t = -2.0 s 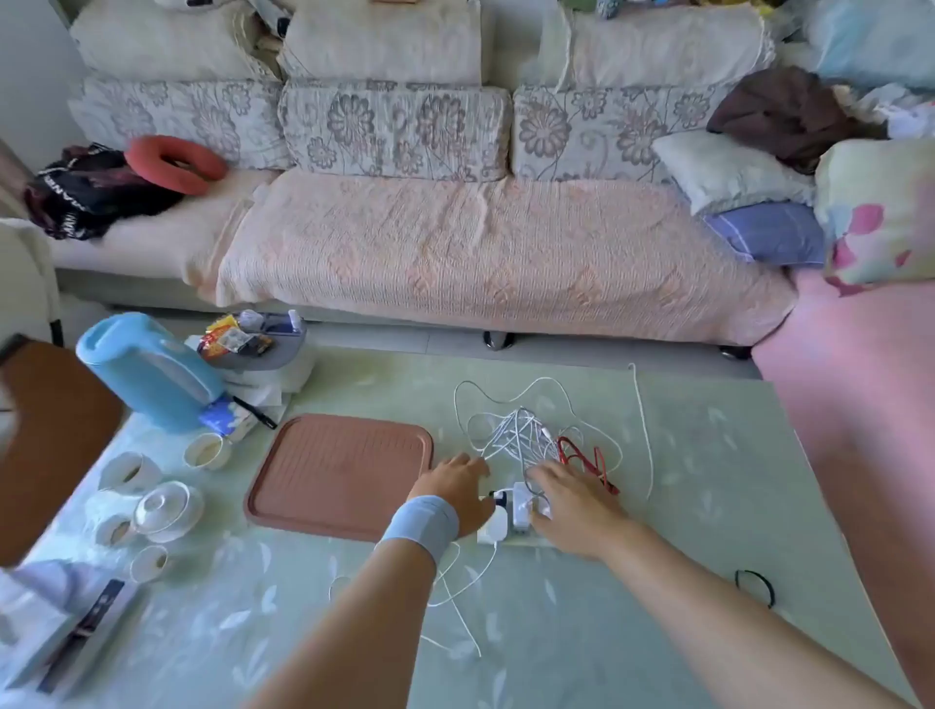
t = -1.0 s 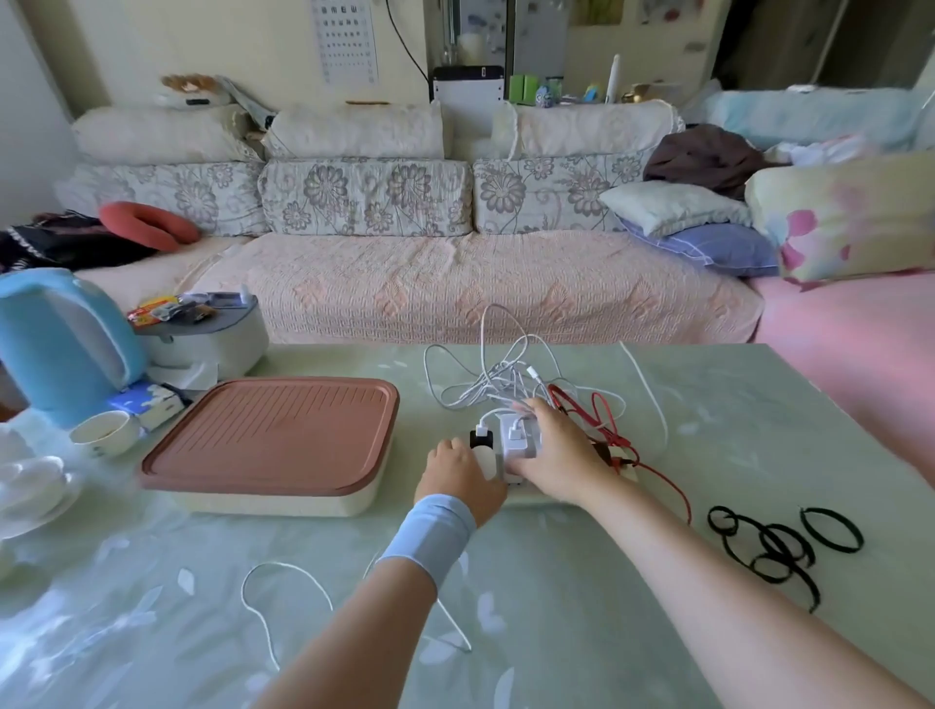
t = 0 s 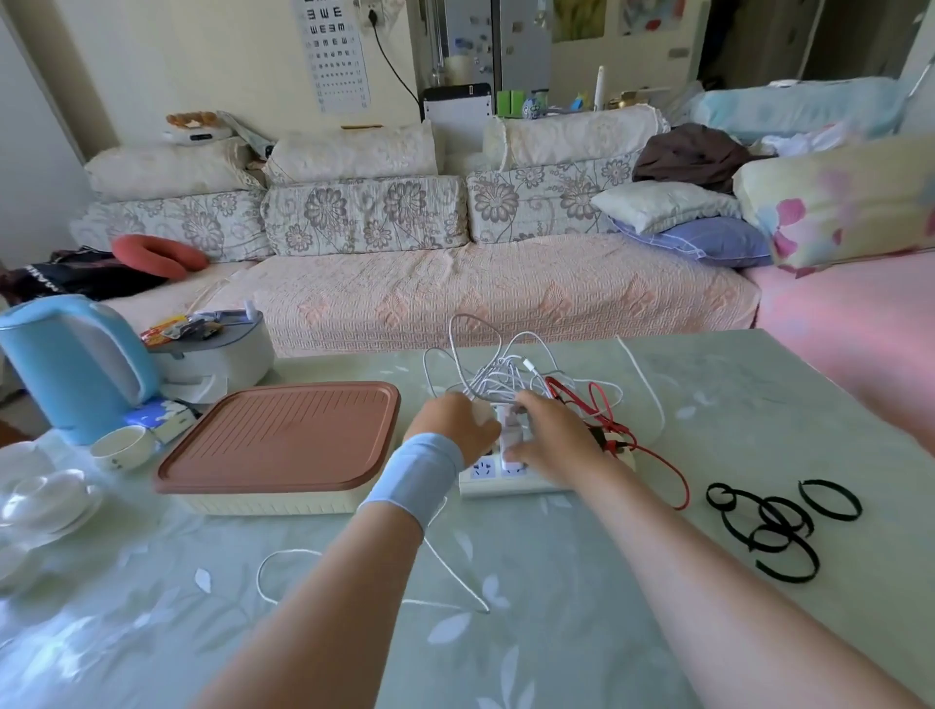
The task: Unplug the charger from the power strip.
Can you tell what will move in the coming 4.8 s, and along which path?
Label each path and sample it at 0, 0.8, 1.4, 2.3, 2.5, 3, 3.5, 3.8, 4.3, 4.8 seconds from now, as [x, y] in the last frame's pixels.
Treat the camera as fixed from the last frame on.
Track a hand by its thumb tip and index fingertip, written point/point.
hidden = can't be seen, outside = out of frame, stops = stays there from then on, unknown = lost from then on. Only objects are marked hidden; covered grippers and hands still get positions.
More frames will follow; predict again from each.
small white charger with white cable: [482, 415] [412, 582] [370, 600] stops
small black charger with white cable: [482, 435] [482, 435] [482, 435] [481, 432] [480, 431] [479, 433] [475, 382] [458, 416] [434, 537] [430, 641]
left hand: [486, 420]/[471, 420] [417, 567]/[405, 535] [443, 477]/[439, 456] [484, 433]/[478, 435] [485, 434]/[481, 434] [484, 430]/[478, 432] [485, 380]/[471, 374] [474, 420]/[462, 424] [452, 548]/[430, 538] [359, 589]/[390, 576]
right hand: [505, 456]/[515, 423] [409, 585]/[399, 551] [496, 465]/[481, 451] [504, 463]/[496, 400] [503, 461]/[497, 399] [500, 460]/[495, 393] [500, 459]/[494, 399] [503, 459]/[491, 410] [456, 469]/[455, 485] [407, 588]/[400, 567]

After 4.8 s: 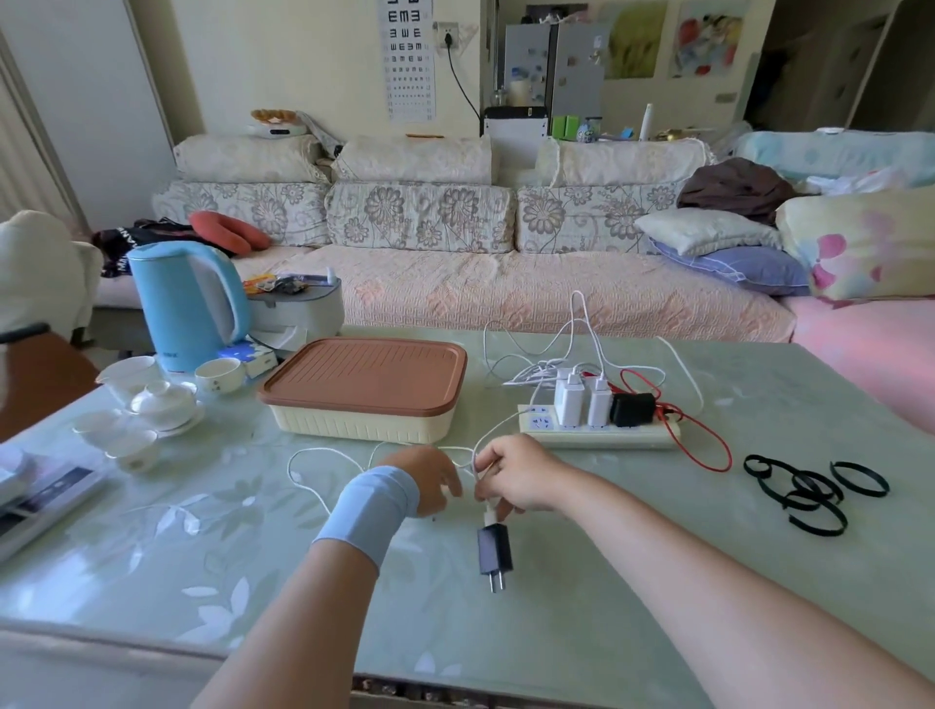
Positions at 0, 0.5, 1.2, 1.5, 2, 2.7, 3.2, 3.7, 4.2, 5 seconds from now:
small black charger with white cable: [494, 548] [446, 556] [403, 520] [437, 478] stops
white GaN charger with white cable: [568, 401] [568, 401] [568, 401] [568, 401] [572, 385] [572, 386] [571, 382] [582, 362] [565, 409] [522, 522]
left hand: [438, 494]/[462, 491] [458, 472]/[453, 463] [442, 464]/[447, 444] [541, 409]/[547, 396] [585, 398]/[561, 365] [589, 392]/[568, 376] [581, 385]/[548, 363] [598, 366]/[575, 364] [595, 421]/[549, 400] [437, 476]/[467, 474]
right hand: [481, 496]/[478, 476] [444, 491]/[440, 486] [514, 428]/[502, 435] [581, 402]/[568, 397] [588, 403]/[602, 375] [589, 408]/[601, 371] [589, 406]/[597, 369] [589, 408]/[592, 370] [631, 385]/[621, 382] [522, 482]/[523, 494]

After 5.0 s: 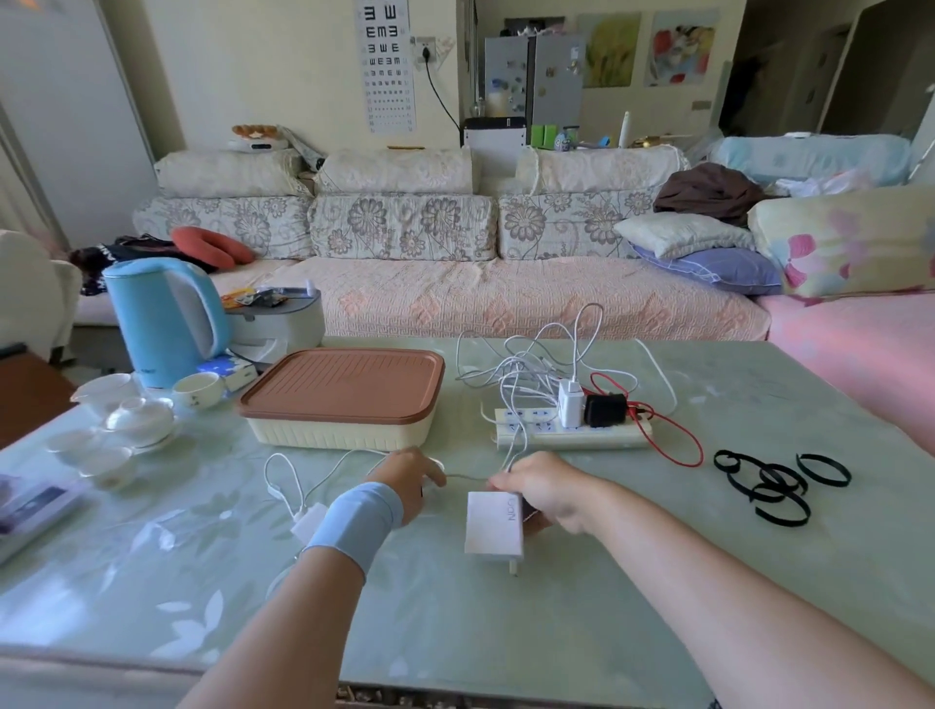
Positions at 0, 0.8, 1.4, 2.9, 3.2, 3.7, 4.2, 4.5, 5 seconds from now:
white GaN charger with white cable: [494, 525] [382, 521] [345, 514] stops
white 90W charger with white cable: [571, 405] [571, 405] [571, 405] [572, 390] [578, 393] [578, 365] [560, 402] [518, 442] [412, 545]
left hand: [413, 483]/[444, 480] [400, 523]/[408, 497] [502, 429]/[499, 407] [580, 394]/[562, 375] [587, 394]/[571, 379] [588, 371]/[571, 351] [579, 418]/[560, 388] [529, 478]/[515, 401] [371, 512]/[413, 493]
right hand: [494, 486]/[495, 497] [468, 496]/[465, 489] [535, 427]/[511, 432] [603, 420]/[592, 397] [602, 418]/[593, 398] [599, 418]/[592, 400] [585, 412]/[566, 397] [524, 426]/[521, 422] [426, 517]/[431, 518]

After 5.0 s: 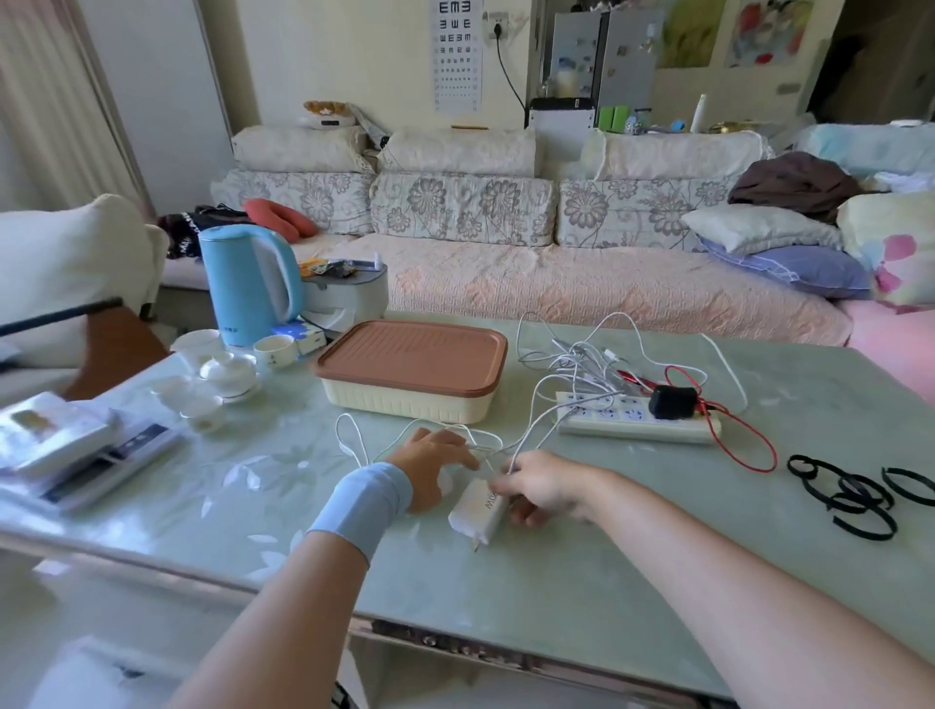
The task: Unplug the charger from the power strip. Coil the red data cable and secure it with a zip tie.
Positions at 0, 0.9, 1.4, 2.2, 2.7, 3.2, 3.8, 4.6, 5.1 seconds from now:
white 90W charger with white cable: [479, 510] [453, 499] stops
large black power adapter: [672, 402] [672, 402] [663, 398] [652, 392] [636, 394] [589, 468] [551, 500] stops
red data cable: [713, 408] [713, 408] [713, 408] [746, 404] [728, 412] [668, 394] [656, 397] stops
small coiled black zip tie: [802, 466] [802, 466] [802, 466] [802, 466] [802, 466] [802, 466] [802, 466] [750, 453] [717, 444]
left hand: [438, 476]/[478, 463] [534, 421]/[535, 422] [625, 409]/[629, 390] [633, 417]/[636, 400] [608, 418]/[620, 398] [587, 463]/[574, 431] [598, 431]/[594, 439] [726, 472]/[736, 458] [701, 451]/[716, 419]
right hand: [491, 487]/[495, 489] [573, 431]/[550, 433] [651, 406]/[656, 383] [644, 402]/[660, 395] [633, 418]/[632, 384] [576, 499]/[570, 427] [631, 456]/[593, 429] [803, 479]/[758, 464] [722, 449]/[720, 436]

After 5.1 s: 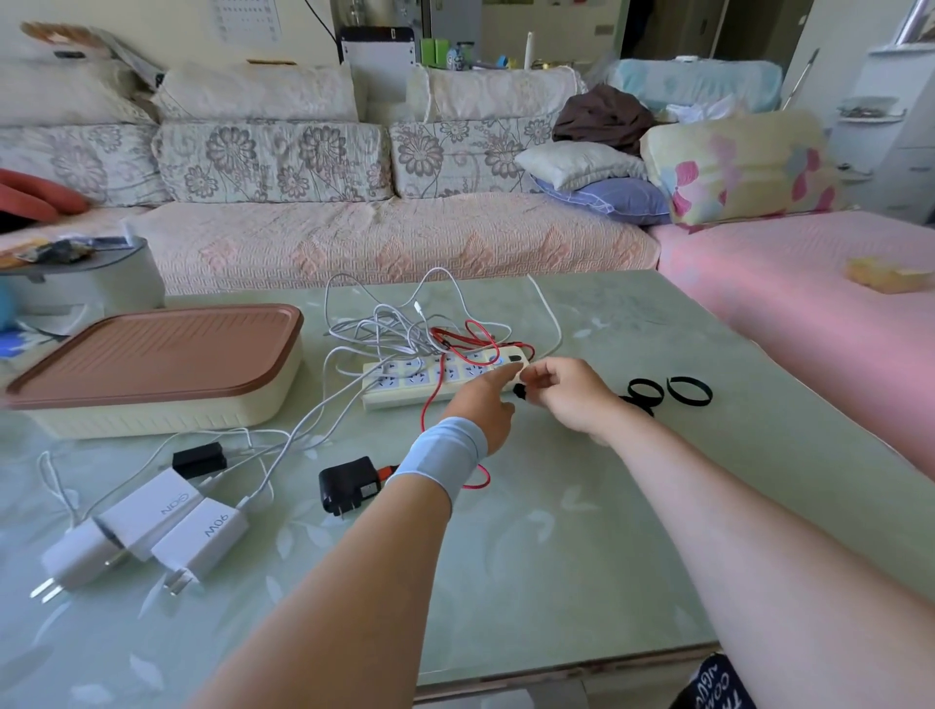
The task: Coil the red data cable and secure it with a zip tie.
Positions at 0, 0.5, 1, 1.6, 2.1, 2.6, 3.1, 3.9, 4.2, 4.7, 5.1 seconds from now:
red data cable: [460, 351] [460, 351] [460, 351] [426, 402] [389, 391] [310, 380] [317, 394] [233, 345] [264, 372] [272, 362] [249, 385]
small coiled black zip tie: [522, 390] [503, 388] [474, 407] hidden hidden hidden [475, 428] stops
left hand: [505, 401]/[519, 365] [498, 387]/[505, 400] [433, 406]/[431, 401] [373, 461]/[386, 462] [355, 401]/[371, 384] [252, 367]/[264, 382] [259, 368]/[312, 335] outside [154, 353]/[195, 298] [183, 308]/[154, 374] [146, 368]/[202, 343]
right hand: [526, 395]/[520, 382] [504, 387]/[496, 382] [476, 402]/[475, 411] [400, 442]/[398, 445] [353, 448]/[370, 461] [367, 408]/[369, 427] [305, 389]/[296, 395] [374, 390]/[376, 408] [298, 377]/[308, 385] [316, 406]/[340, 425] [286, 388]/[288, 412]

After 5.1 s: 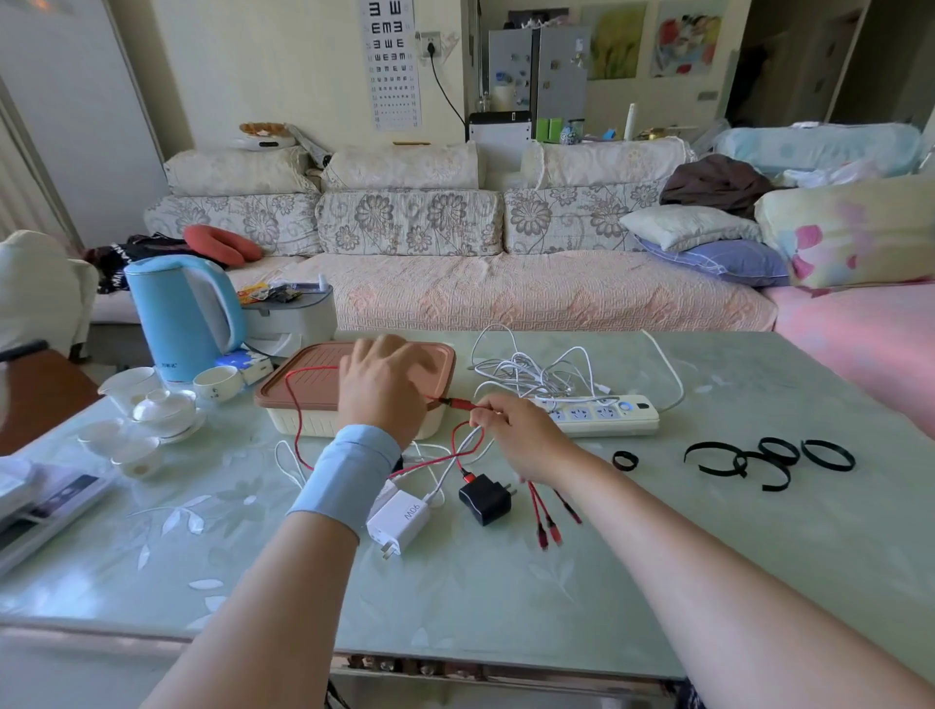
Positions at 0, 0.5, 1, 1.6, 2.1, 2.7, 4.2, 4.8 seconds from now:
large black power adapter: [485, 498] [480, 502] [588, 515] [585, 511] [583, 518] [627, 502] [607, 491] [608, 504]
red data cable: [447, 403] [463, 468] [503, 501] [503, 467] [495, 474] [486, 454] [524, 406] [521, 421]
left hand: [395, 383]/[428, 369] [434, 477]/[455, 463] [476, 471]/[490, 448] [482, 426]/[466, 453] [478, 485]/[470, 473] [420, 495]/[403, 497] [520, 423]/[519, 423] [519, 419]/[487, 464]
right hand: [477, 409]/[475, 428] [462, 500]/[495, 495] [582, 493]/[572, 503] [549, 448]/[545, 476] [525, 501]/[537, 507] [561, 463]/[536, 477] [543, 402]/[547, 423] [545, 414]/[549, 433]

